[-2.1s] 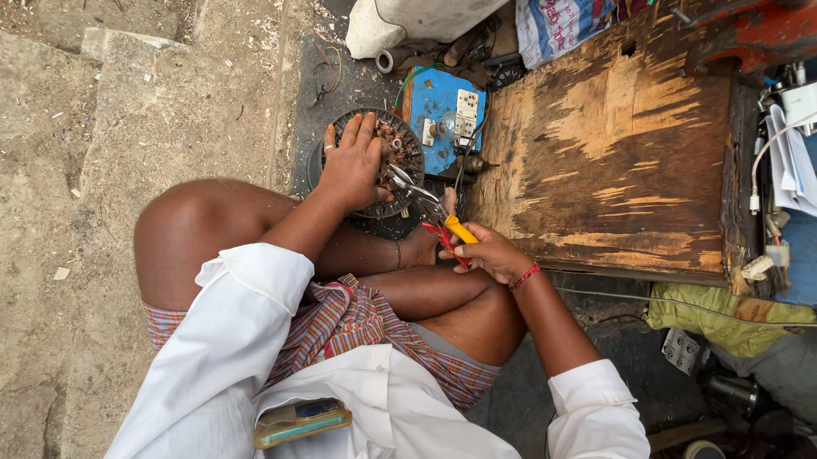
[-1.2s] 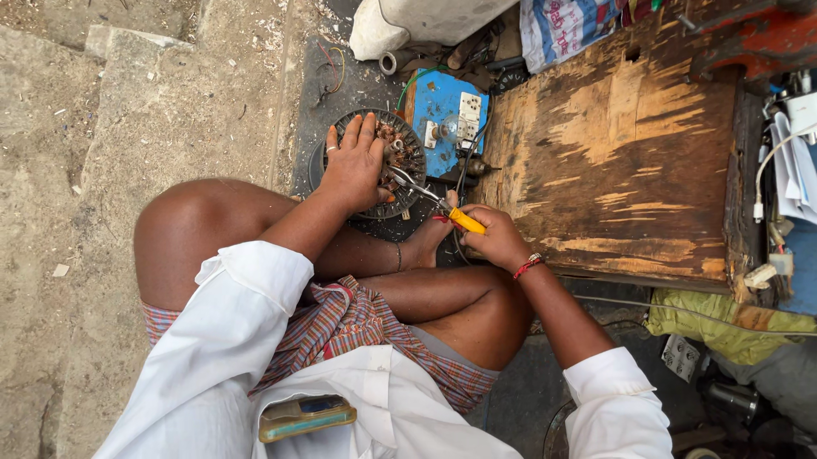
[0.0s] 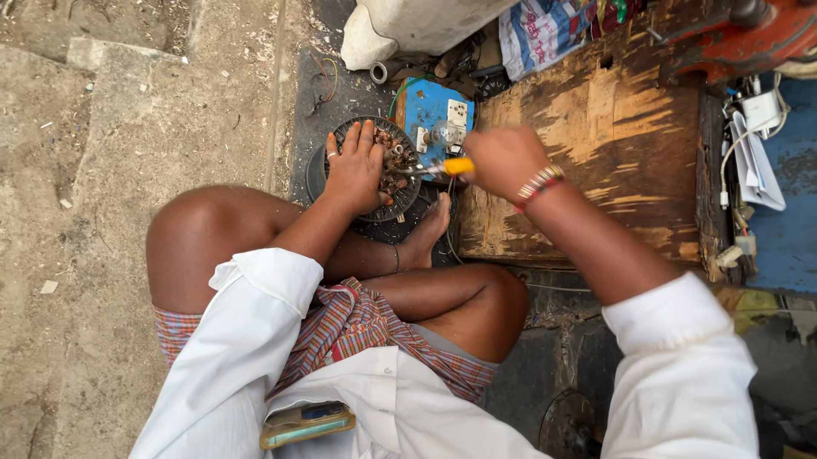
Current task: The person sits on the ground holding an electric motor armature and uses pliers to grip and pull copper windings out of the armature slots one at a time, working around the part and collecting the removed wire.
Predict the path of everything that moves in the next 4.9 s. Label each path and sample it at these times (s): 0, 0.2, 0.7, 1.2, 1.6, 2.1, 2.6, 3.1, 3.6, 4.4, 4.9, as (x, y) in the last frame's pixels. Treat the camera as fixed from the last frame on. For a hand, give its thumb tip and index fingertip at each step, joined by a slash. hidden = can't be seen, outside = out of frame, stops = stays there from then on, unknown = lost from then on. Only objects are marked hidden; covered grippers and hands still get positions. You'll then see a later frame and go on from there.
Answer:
snips with yellow and red handles: (440, 170) (443, 207) (432, 216) (442, 204) (441, 184) (438, 169) (429, 217) (433, 210) (442, 186) (442, 204) (419, 222)
left hand: (393, 204)/(383, 145) (391, 202)/(381, 144) (390, 203)/(378, 145) (390, 202)/(378, 148) (393, 202)/(381, 146) (396, 197)/(381, 140) (385, 203)/(373, 147) (386, 202)/(376, 146) (391, 201)/(377, 145) (390, 202)/(378, 144) (377, 204)/(369, 147)
right hand: (467, 179)/(480, 161) (459, 235)/(473, 228) (447, 241)/(451, 232) (449, 224)/(482, 218) (455, 203)/(485, 178) (455, 187)/(478, 160) (436, 238)/(449, 241) (439, 229)/(470, 227) (450, 204)/(480, 186) (450, 229)/(473, 220) (428, 246)/(430, 247)

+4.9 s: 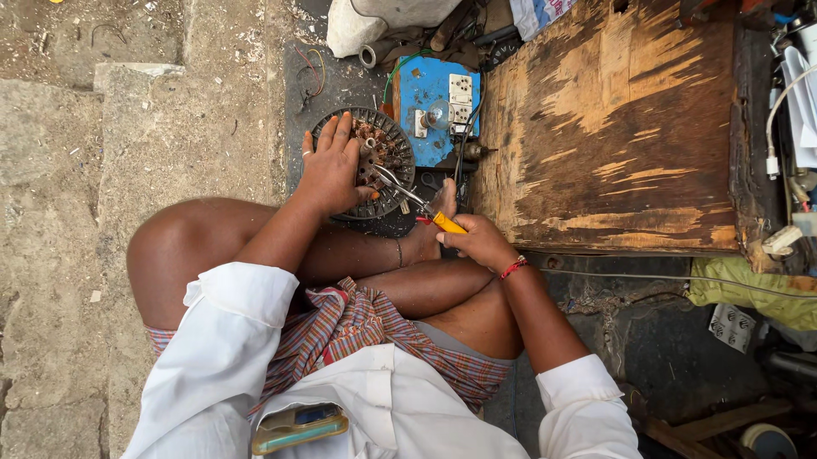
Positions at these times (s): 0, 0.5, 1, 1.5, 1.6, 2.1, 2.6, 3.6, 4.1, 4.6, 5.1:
snips with yellow and red handles: (429, 212) (426, 214) (422, 211) (431, 198) (431, 191) (415, 153) (442, 191) (432, 205) (427, 207) (427, 201) (430, 193)
right hand: (439, 237)/(442, 237) (434, 234)/(443, 237) (429, 230)/(456, 225) (441, 214)/(465, 201) (444, 211)/(468, 195) (434, 134)/(439, 131) (465, 213)/(480, 198) (448, 236)/(460, 231) (435, 234)/(449, 235) (446, 229)/(447, 222) (454, 214)/(458, 206)

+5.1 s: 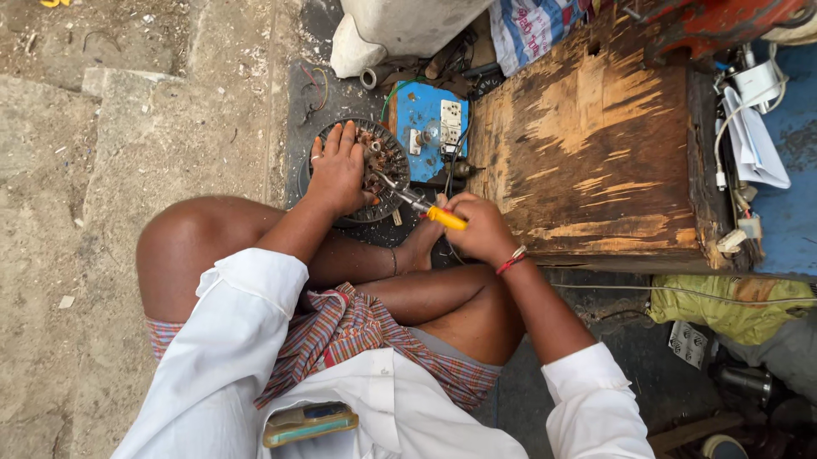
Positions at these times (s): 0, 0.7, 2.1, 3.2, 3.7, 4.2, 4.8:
snips with yellow and red handles: (425, 208) (419, 216) (411, 164) (423, 243) (410, 247) (419, 243) (407, 275)
round motor armature with copper windings: (363, 163) (362, 161) (363, 161) (348, 161) stops
left hand: (377, 202)/(360, 145) (374, 203)/(362, 148) (381, 203)/(365, 147) (363, 196)/(356, 165) (355, 206)/(349, 180) (359, 213)/(347, 183) (404, 269)/(406, 261)
right hand: (446, 228)/(451, 220) (424, 234)/(442, 235) (428, 180)/(449, 152) (427, 271)/(427, 263) (413, 274)/(417, 271) (413, 276)/(414, 264) (402, 315)/(395, 304)

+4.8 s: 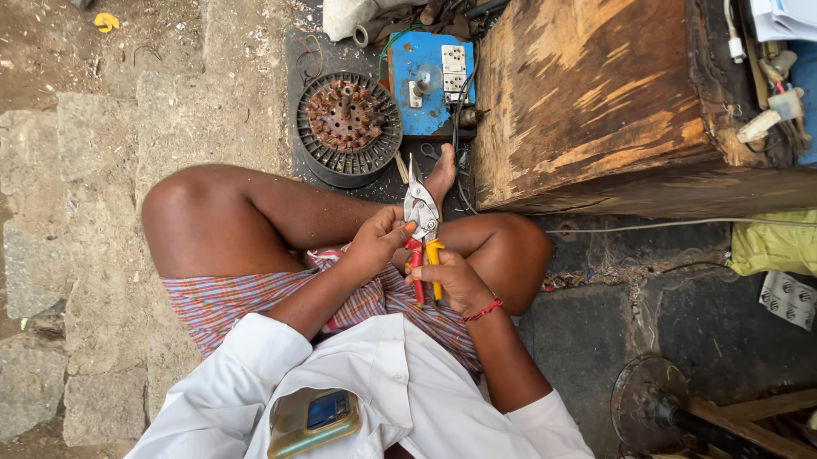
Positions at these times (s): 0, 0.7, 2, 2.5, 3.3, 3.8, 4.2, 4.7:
snips with yellow and red handles: (423, 229) (426, 205) (421, 194) (431, 180) (428, 185) (432, 166) stops
left hand: (415, 222)/(419, 215) (342, 126)/(330, 92) (364, 156)/(345, 93) (370, 120)/(345, 79) (361, 93)/(361, 82) (374, 91)/(351, 66) (373, 87)/(361, 80) (371, 92)/(360, 85)
right hand: (418, 270)/(413, 261) (420, 233)/(421, 230) (419, 223)/(428, 213) (436, 201)/(444, 192) (418, 201)/(432, 204) (421, 189)/(432, 190) (432, 181)/(440, 173) (437, 176)/(452, 171)

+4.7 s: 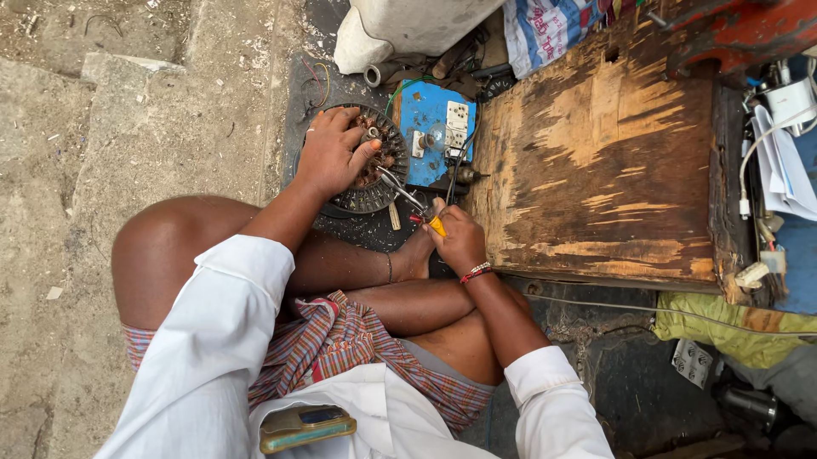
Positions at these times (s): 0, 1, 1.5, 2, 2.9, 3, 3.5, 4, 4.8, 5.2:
left hand: (383, 142)/(369, 129) (372, 129)/(362, 129) (367, 118)/(359, 120) (378, 138)/(362, 130) (379, 143)/(365, 129) (378, 138)/(363, 127) (375, 141)/(360, 127) (378, 139)/(362, 125) stops
right hand: (425, 226)/(440, 223) (411, 235)/(419, 228) (411, 233)/(418, 227) (423, 234)/(434, 232) (423, 233)/(433, 226) (420, 232)/(430, 225) (420, 234)/(429, 227) (422, 230)/(431, 224) (424, 236)/(435, 226) (426, 239)/(439, 231)

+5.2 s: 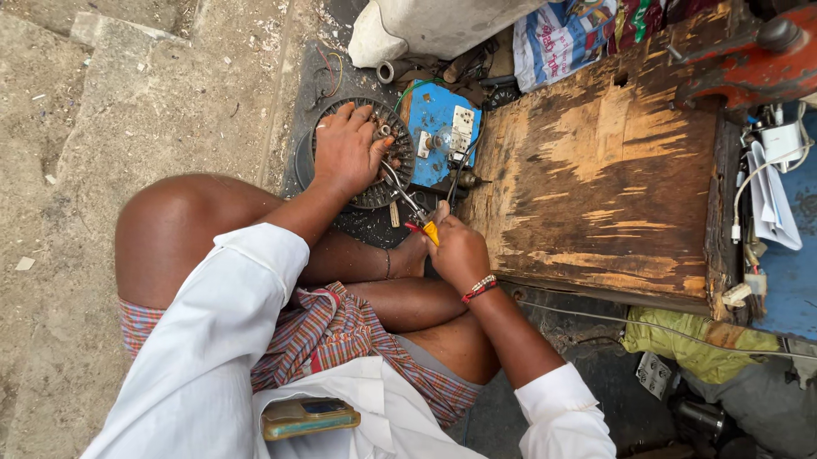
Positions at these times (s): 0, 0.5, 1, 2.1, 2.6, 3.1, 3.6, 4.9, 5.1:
snips with yellow and red handles: (423, 217) (419, 216) (424, 218) (424, 218) (424, 215) (427, 218) (428, 219) (438, 210) (436, 210)
right hand: (424, 239)/(437, 233) (417, 248)/(422, 240) (439, 250)/(438, 235) (437, 246)/(436, 229) (434, 247)/(429, 237) (426, 247)/(427, 226) (431, 250)/(424, 235) (454, 241)/(442, 206) (446, 239)/(441, 205)

